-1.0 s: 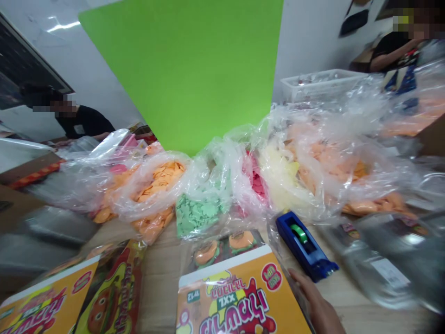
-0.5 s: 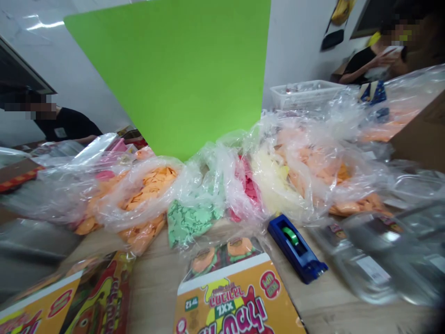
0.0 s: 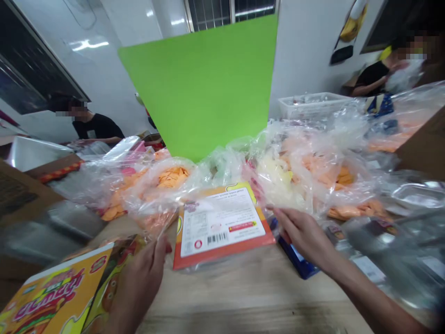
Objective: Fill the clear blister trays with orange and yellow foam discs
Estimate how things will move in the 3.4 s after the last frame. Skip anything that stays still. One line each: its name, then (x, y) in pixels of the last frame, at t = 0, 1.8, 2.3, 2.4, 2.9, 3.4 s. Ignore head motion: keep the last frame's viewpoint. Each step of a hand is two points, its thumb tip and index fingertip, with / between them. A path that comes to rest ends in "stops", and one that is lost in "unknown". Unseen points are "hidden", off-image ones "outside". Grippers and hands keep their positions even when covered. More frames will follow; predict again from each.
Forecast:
orange printed box in clear plastic bag: (221, 225) (235, 230) (222, 228) (222, 228) (217, 221) (217, 222)
thin clear plastic strip: hidden (280, 139) (273, 148) (271, 149) (266, 150) (273, 159)
left hand: (165, 242)/(168, 256) (270, 142)/(272, 141) unknown
right hand: (275, 215)/(266, 221) (274, 148)/(267, 140) (294, 140)/(291, 140) (291, 140)/(288, 139) (294, 136)/(289, 135) (300, 143)/(295, 140)

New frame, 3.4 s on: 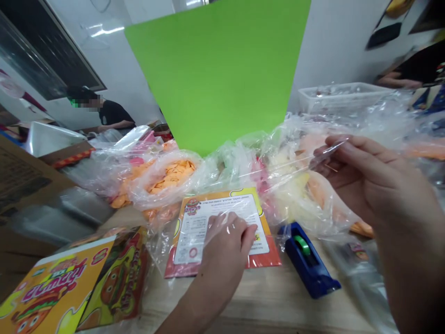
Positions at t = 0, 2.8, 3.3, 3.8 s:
orange printed box in clear plastic bag: (221, 230) (227, 233) (228, 235) (227, 238)
left hand: (254, 227)/(249, 243) (146, 252)/(143, 248) (178, 237)/(177, 230) (139, 256)/(170, 241)
right hand: (338, 146)/(332, 142) (274, 226)/(272, 225) (267, 229)/(271, 223) (295, 236)/(283, 218)

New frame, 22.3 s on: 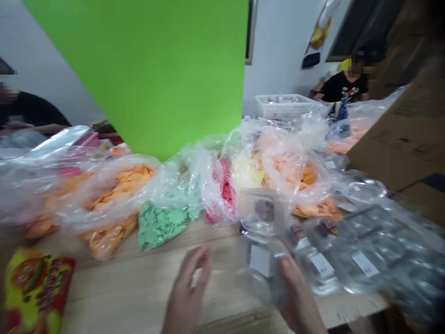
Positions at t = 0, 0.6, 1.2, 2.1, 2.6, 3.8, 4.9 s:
stack of clear blister trays: (261, 243) (230, 257) (224, 267) (229, 265) (223, 265) (220, 275) (225, 267)
clear blister tray with white labels: hidden hidden hidden hidden hidden (182, 264) (100, 316)
left hand: (203, 263)/(202, 250) (204, 237)/(202, 236) (199, 239)/(199, 235) (35, 329)/outside (202, 277)/(208, 268) (191, 252)/(192, 247) (207, 282)/(207, 266)
right hand: (283, 258)/(264, 241) (234, 297)/(232, 262) (221, 308)/(222, 270) (230, 281)/(230, 266) (224, 294)/(224, 265) (213, 332)/(219, 276) (223, 307)/(214, 266)

